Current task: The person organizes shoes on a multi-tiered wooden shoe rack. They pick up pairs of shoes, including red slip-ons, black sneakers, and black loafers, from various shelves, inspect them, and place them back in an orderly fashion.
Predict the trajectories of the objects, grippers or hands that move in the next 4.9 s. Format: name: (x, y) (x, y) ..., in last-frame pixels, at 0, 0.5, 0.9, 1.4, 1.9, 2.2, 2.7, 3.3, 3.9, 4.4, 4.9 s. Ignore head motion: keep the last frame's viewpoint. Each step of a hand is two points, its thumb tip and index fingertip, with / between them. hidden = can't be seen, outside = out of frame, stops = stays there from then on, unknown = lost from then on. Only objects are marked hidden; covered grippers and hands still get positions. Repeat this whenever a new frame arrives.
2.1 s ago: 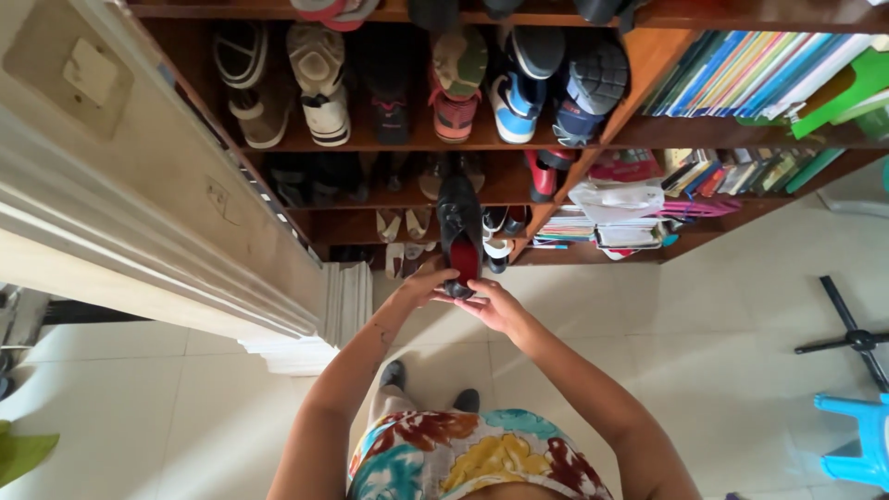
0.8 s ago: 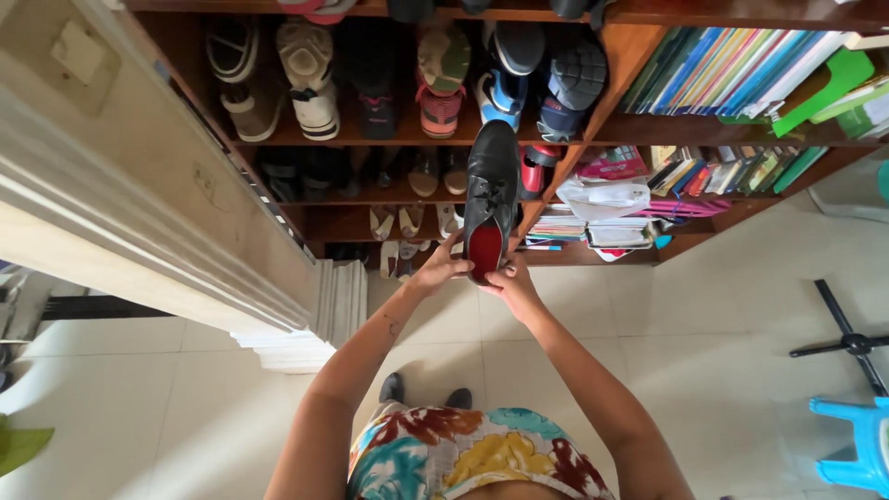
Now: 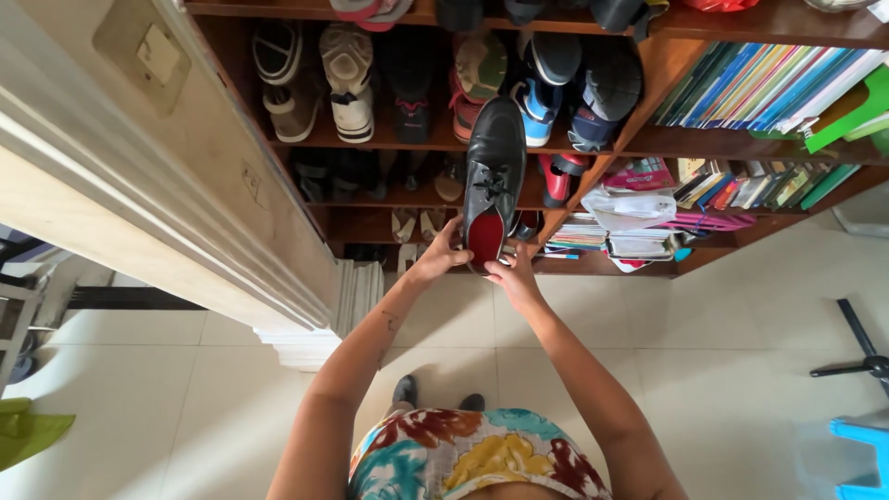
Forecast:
black lace-up shoe with red insole: (493, 185) (481, 185) (467, 221) (480, 251) (529, 222) (534, 209) (533, 196) (533, 192) (531, 189) (523, 190) (523, 190)
left hand: (476, 258)/(471, 214) (471, 257)/(461, 215) (470, 276)/(455, 245) (487, 280)/(465, 269) (478, 269)/(469, 263) (474, 270)/(468, 266) (463, 272)/(457, 271) (464, 267)/(460, 264) (463, 266)/(459, 265) (459, 271)/(457, 268) (453, 271)/(451, 269)
right hand: (485, 260)/(503, 238) (476, 259)/(493, 238) (470, 279)/(483, 264) (490, 289)/(497, 284) (530, 252)/(531, 254) (534, 232)/(535, 234) (534, 213)/(540, 215) (535, 195)/(544, 202) (542, 194)/(539, 209) (537, 208)/(525, 224) (528, 191)/(524, 209)

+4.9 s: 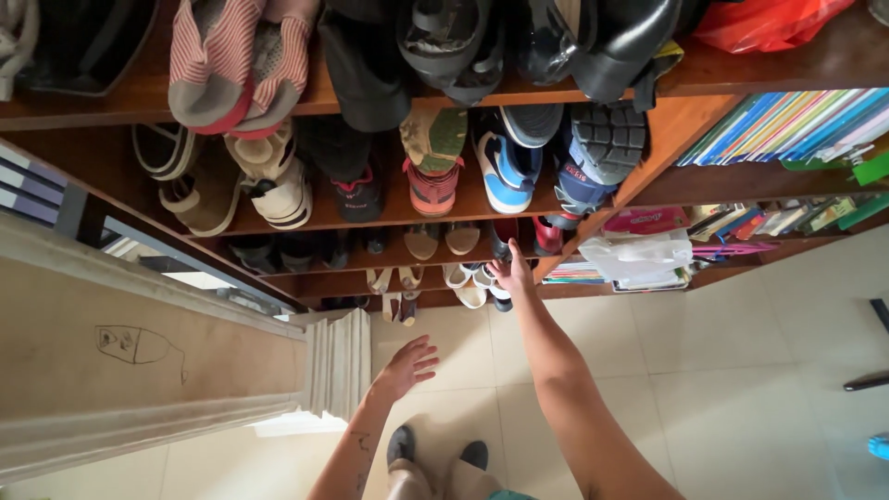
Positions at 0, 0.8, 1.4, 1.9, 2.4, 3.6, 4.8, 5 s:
left hand: (427, 342)/(426, 333) (420, 348)/(418, 338) (404, 348)/(403, 333) (369, 338)/(371, 320) (307, 332)/(319, 330) (281, 373)/(290, 354) (309, 350)/(318, 335) (329, 339)/(336, 326)
right hand: (511, 233)/(508, 247) (513, 239)/(508, 255) (502, 284)/(500, 279) (515, 300)/(511, 288) (487, 312)/(484, 298) (511, 333)/(510, 321) (496, 340)/(497, 330) (492, 339)/(493, 330)

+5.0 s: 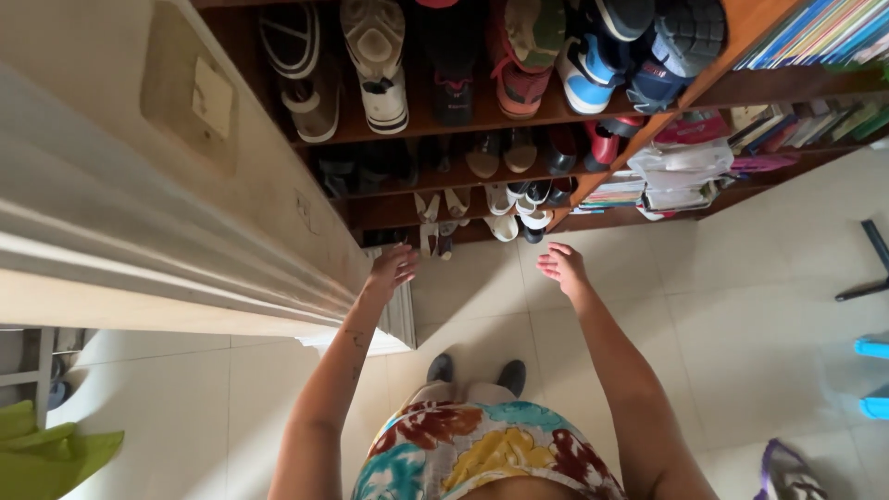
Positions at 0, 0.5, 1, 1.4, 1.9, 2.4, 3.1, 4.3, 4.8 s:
black sandal with pink strap: (338, 169) (338, 169) (338, 169) (338, 169) (338, 169) (338, 169) (338, 169) (374, 183) (397, 198)
black sandal with pink strap: (382, 164) (382, 164) (382, 164) (382, 164) (382, 164) (382, 164) (382, 164) (423, 167) (445, 190)
left hand: (408, 251)/(409, 243) (420, 253)/(420, 247) (420, 263)/(421, 256) (417, 259)/(417, 253) (403, 245)/(402, 237) (406, 238)/(405, 231) (370, 166)/(366, 187) (387, 198)/(385, 209) (415, 237)/(415, 237)
right hand: (549, 245)/(548, 240) (523, 245)/(523, 242) (510, 248)/(511, 246) (504, 240)/(504, 236) (448, 214)/(446, 208) (424, 206)/(425, 202) (402, 184)/(404, 194) (417, 188)/(428, 192) (459, 228)/(470, 227)

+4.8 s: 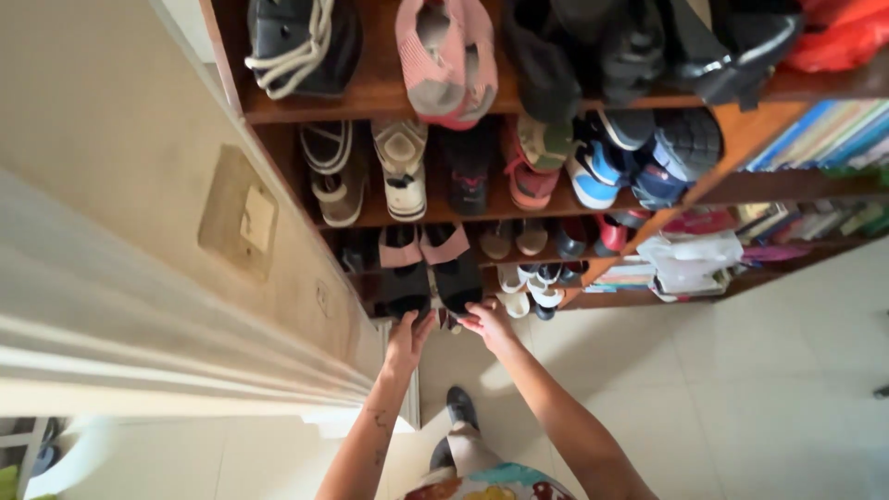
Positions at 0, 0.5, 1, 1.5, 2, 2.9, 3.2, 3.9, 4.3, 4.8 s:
black sandal with pink strap: (403, 271) (432, 327) (479, 376) (539, 350) (469, 65) outside outside (393, 32) stops
black sandal with pink strap: (451, 267) (506, 328) (567, 356) (716, 347) outside outside outside (488, 20) stops
left hand: (418, 309)/(419, 307) (422, 354)/(414, 358) (445, 386)/(440, 384) (431, 350)/(440, 328) (393, 113)/(406, 96) (409, 11)/(411, 12) (399, 5)/(409, 35) (453, 91)/(447, 105) (459, 207)/(461, 201) (433, 244)/(448, 245)
right hand: (464, 301)/(476, 299) (524, 348)/(533, 348) (583, 370)/(590, 369) (703, 337)/(700, 334) (730, 137)/(709, 137) outside/(495, 7) outside/(502, 24) (533, 70)/(511, 88) (575, 182)/(570, 172) (671, 198)/(650, 205)

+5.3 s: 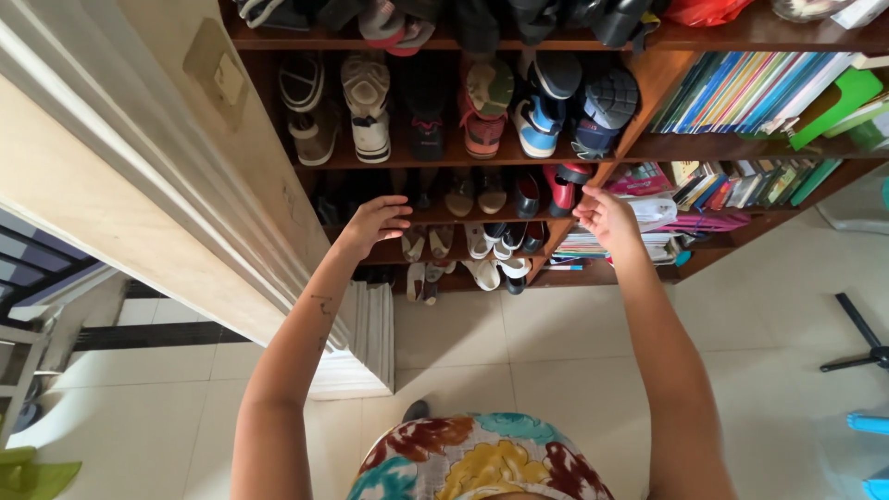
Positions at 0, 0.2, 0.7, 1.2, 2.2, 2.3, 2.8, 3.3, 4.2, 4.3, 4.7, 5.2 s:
black pump with tan insole: (391, 202) (391, 202) (391, 202) (391, 202) (391, 202) (391, 202) (391, 202) (403, 204) (421, 276) (420, 278) (420, 271) (411, 255)
black pump with tan insole: (424, 197) (424, 197) (424, 197) (424, 197) (424, 197) (424, 197) (424, 197) (431, 209) (465, 255) (465, 258) (473, 261) (472, 247)
left hand: (397, 209)/(405, 200) (400, 212)/(409, 204) (409, 213)/(419, 205) (395, 251)/(400, 244) (409, 242)/(408, 242) (410, 236)/(408, 238) (416, 212)/(416, 228) (415, 230)/(414, 240) (415, 335)/(407, 329) (415, 338)/(407, 332) (417, 337)/(411, 327) (414, 325)/(406, 312)
right hand: (590, 185)/(584, 190) (591, 195)/(583, 193) (565, 199)/(559, 192) (501, 215)/(497, 203) (434, 236)/(441, 227) (435, 229)/(445, 224) (435, 208)/(448, 221) (445, 235)/(451, 234) (481, 314)/(491, 296) (483, 318)/(494, 298) (488, 322)/(502, 293) (487, 314)/(502, 280)

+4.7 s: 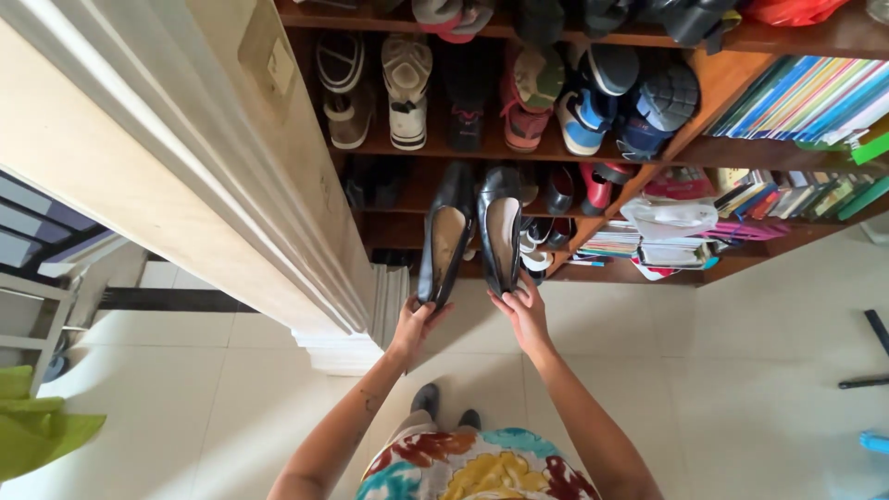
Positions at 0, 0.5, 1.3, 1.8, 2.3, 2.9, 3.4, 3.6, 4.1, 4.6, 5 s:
black pump with tan insole: (446, 236) (442, 219) (491, 59) outside outside outside outside outside outside outside outside
black pump with tan insole: (500, 231) (504, 216) (628, 50) outside outside outside outside outside outside outside outside
left hand: (434, 301)/(428, 291) (433, 288)/(425, 275) (421, 166)/(417, 145) outside outside outside outside outside outside outside outside
right hand: (504, 293)/(520, 267) (506, 284)/(523, 253) (627, 176)/(622, 133) outside outside outside outside outside outside outside outside

